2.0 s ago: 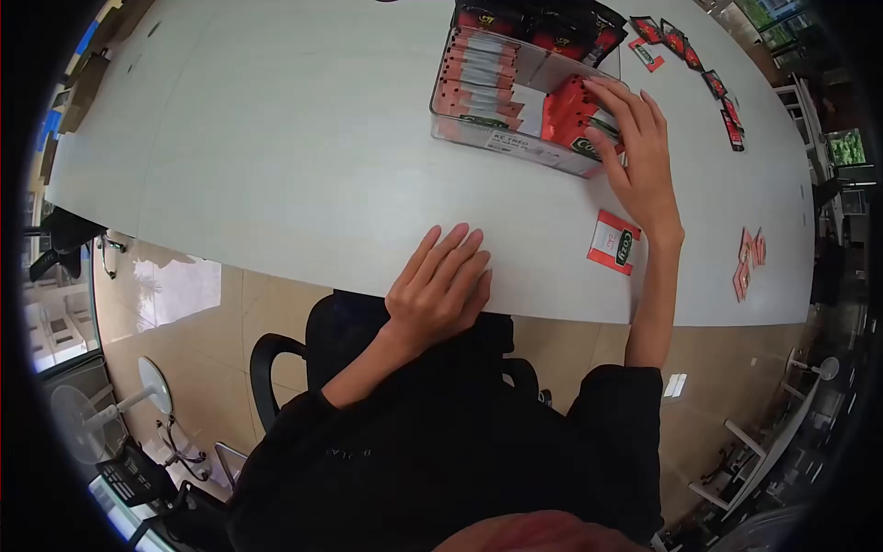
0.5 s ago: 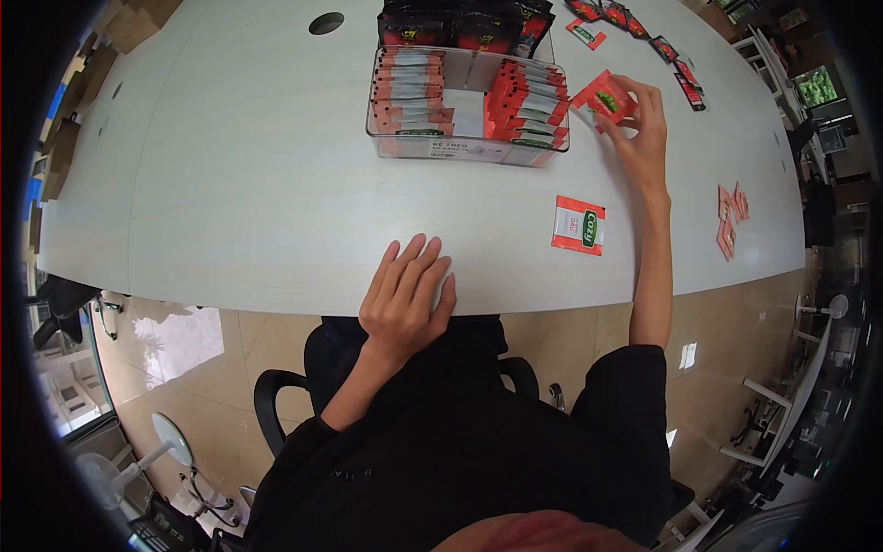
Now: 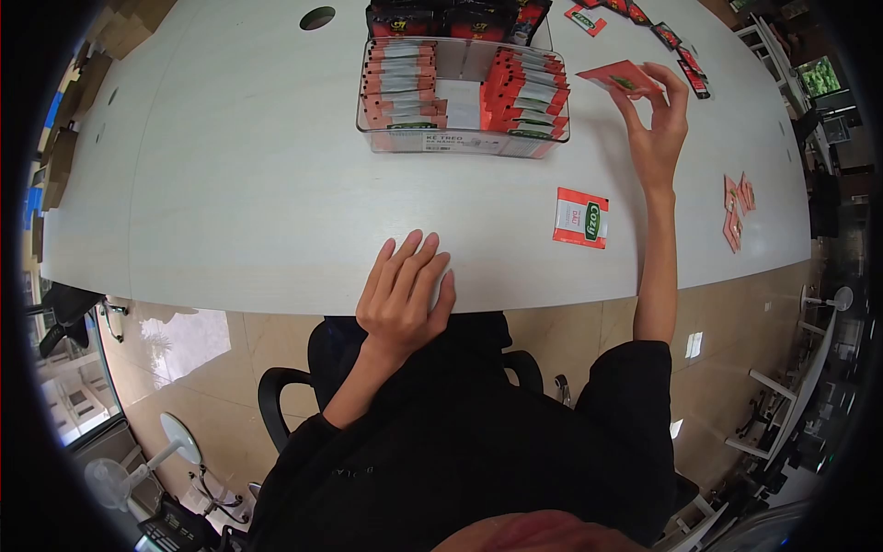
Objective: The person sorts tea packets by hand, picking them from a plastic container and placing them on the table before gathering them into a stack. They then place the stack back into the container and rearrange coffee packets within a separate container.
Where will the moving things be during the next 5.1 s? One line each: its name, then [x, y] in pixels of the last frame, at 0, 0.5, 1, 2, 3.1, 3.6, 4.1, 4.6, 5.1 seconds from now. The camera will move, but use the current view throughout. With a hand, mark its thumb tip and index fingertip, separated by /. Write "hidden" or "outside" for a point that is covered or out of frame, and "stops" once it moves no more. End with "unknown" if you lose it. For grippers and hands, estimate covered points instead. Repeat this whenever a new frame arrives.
red Cozy tea packet: [620, 80] [616, 88] [597, 104] [555, 125] [543, 122] [531, 123] [528, 131] stops
red Cozy tea packet: [581, 218] [581, 218] [581, 218] [581, 218] [581, 218] [581, 218] [581, 218] [581, 218] [576, 166]
right hand: [613, 90]/[647, 62] [615, 102]/[658, 76] [611, 110]/[650, 75] [582, 121]/[588, 98] [566, 123]/[570, 116] [558, 126]/[552, 114] [559, 128]/[554, 118] [599, 135]/[604, 128] [587, 167]/[600, 151]

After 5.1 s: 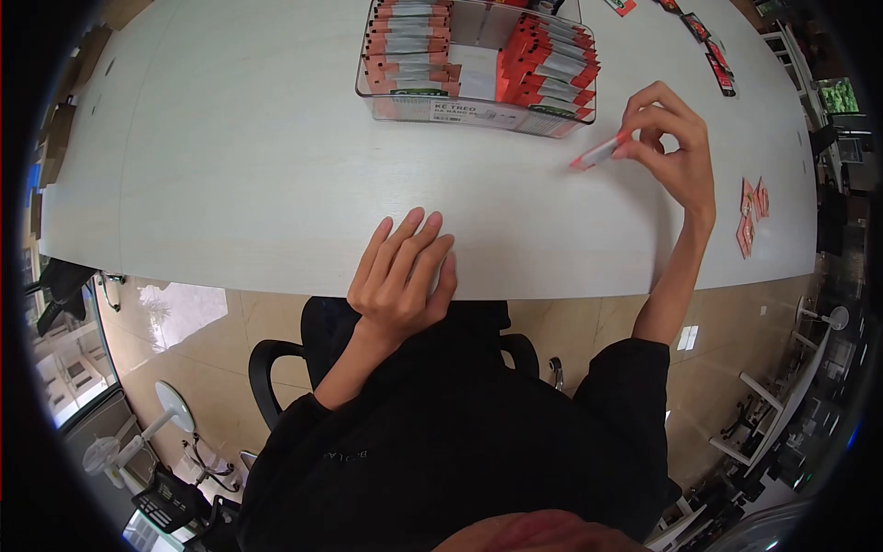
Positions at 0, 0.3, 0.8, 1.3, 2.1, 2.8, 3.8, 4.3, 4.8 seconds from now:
red Cozy tea packet: [600, 152] [647, 87] [628, 85] [572, 68] [544, 82] hidden hidden hidden hidden
pink Cozy tea packet: [746, 197] [746, 197] [746, 197] [746, 197] [746, 197] [719, 134] [667, 82] [662, 92] [662, 92]
pink Cozy tea packet: hidden hidden hidden hidden hidden hidden [618, 110] [611, 103] [681, 91]
right hand: [611, 154]/[626, 138] [657, 89]/[666, 69] [633, 94]/[658, 68] [595, 108]/[633, 51] [566, 132]/[557, 83] [702, 135]/[709, 127] [670, 90]/[674, 61] [619, 121]/[615, 83] [697, 89]/[695, 72]

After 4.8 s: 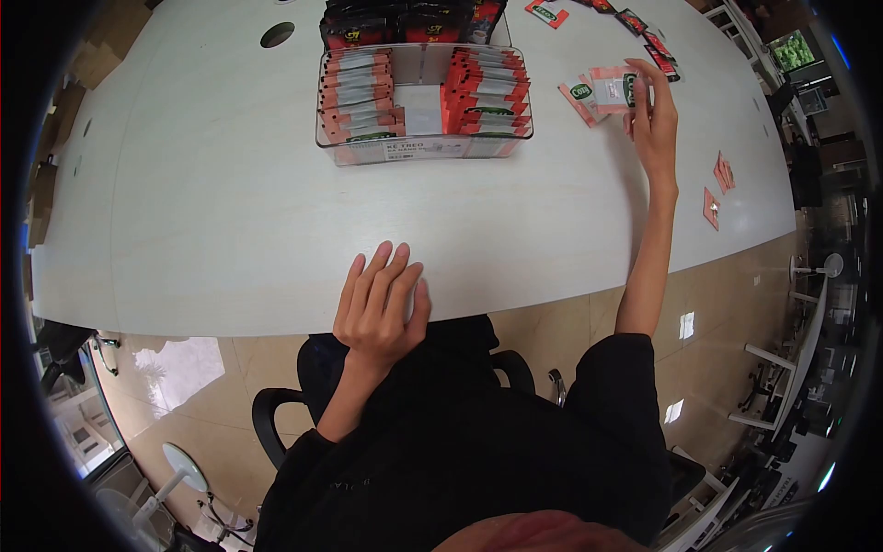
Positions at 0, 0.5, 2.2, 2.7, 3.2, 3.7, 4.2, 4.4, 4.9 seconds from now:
pink Cozy tea packet: [615, 87] [602, 108] [607, 90] [599, 103] [620, 98] [562, 90] stops
pink Cozy tea packet: [711, 208] [711, 208] [711, 208] [711, 208] [711, 208] [711, 208] [711, 211] [646, 119] [643, 104]
right hand: [630, 82]/[627, 66] [614, 90]/[605, 67] [617, 95]/[614, 71] [624, 91]/[617, 70] [637, 88]/[630, 73] [595, 100]/[602, 68] [689, 155]/[705, 157] [640, 116]/[648, 102] [661, 101]/[655, 83]

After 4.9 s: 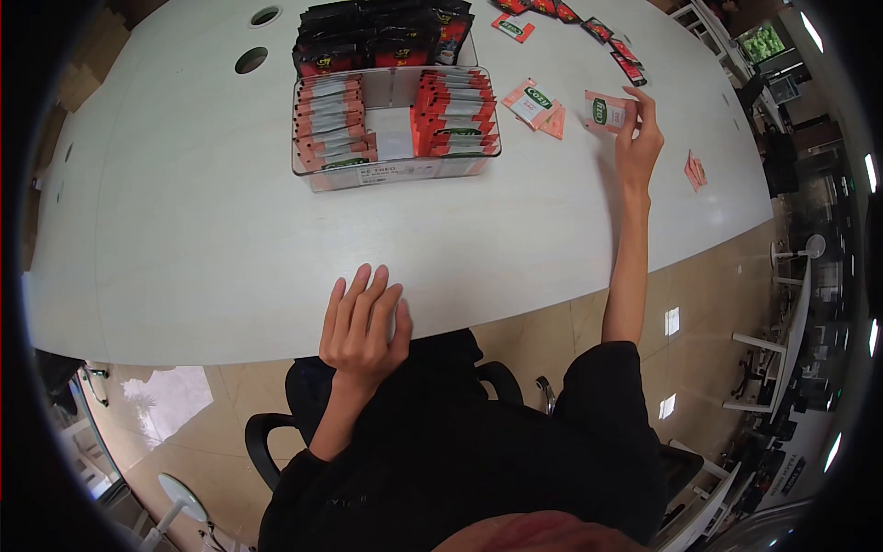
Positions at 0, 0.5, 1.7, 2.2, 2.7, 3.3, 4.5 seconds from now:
pink Cozy tea packet: [608, 112] [538, 104] [547, 109] [539, 105] [527, 123] [529, 133] [545, 135]
right hand: [627, 108]/[621, 90] [566, 110]/[573, 86] [573, 118]/[572, 107] [545, 116]/[549, 107] [530, 122]/[554, 82] [557, 129]/[557, 99] [674, 156]/[702, 157]

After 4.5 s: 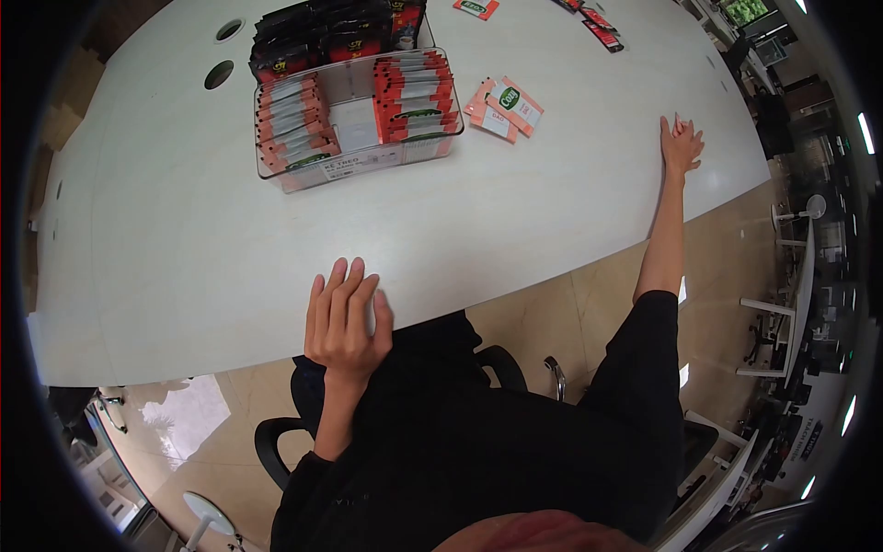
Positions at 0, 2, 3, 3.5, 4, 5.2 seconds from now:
stack of pink Cozy tea packets: [680, 130] [563, 179] [543, 187] [507, 207] [509, 208] [348, 272]
right hand: [660, 120]/[690, 119] [568, 200]/[595, 153] [546, 200]/[564, 166] [512, 212]/[527, 165] [503, 232]/[511, 181] [389, 263]/[392, 240]

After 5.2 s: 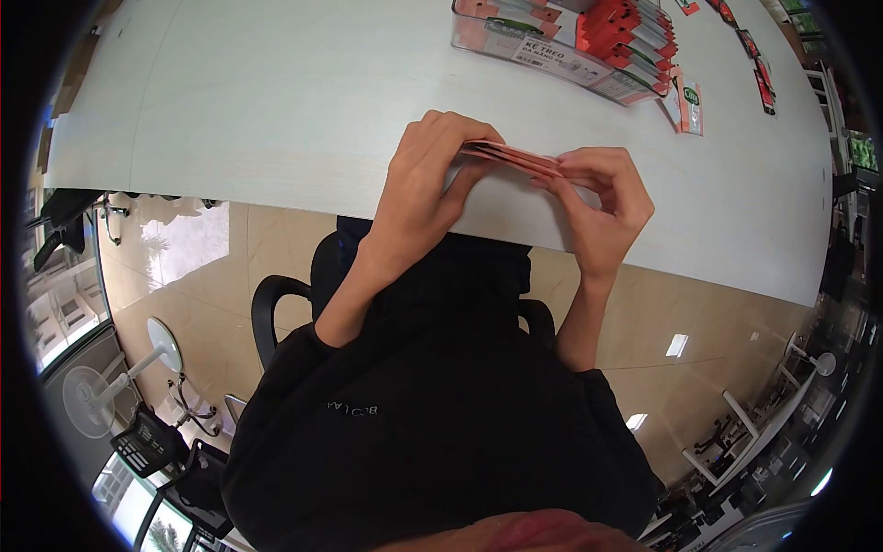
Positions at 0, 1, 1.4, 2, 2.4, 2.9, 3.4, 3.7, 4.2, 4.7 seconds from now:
pink Cozy tea packet: [671, 105] [671, 105] [669, 100] [579, 162] hidden hidden hidden hidden hidden hidden
pink Cozy tea packet: [691, 105] [694, 102] [688, 88] [608, 155] hidden hidden hidden hidden hidden hidden
stack of pink Cozy tea packets: [512, 159] [493, 145] [495, 146] [526, 187] [512, 162] [492, 159] [501, 150] [503, 157] [506, 164] [515, 168]
left hand: [484, 165]/[495, 140] [483, 160]/[472, 134] [487, 159]/[474, 133] [505, 192]/[509, 167] [502, 175]/[482, 121] [483, 175]/[487, 135] [487, 173]/[488, 115] [486, 179]/[488, 113] [480, 178]/[500, 137] [482, 182]/[502, 145]
right hand: [544, 173]/[566, 153] [679, 100]/[714, 85] [663, 100]/[686, 64] [612, 170]/[619, 97] [572, 183]/[543, 108] [488, 175]/[494, 76] [487, 193]/[496, 125] [496, 183]/[501, 115] [483, 195]/[534, 105] [496, 184]/[560, 96]

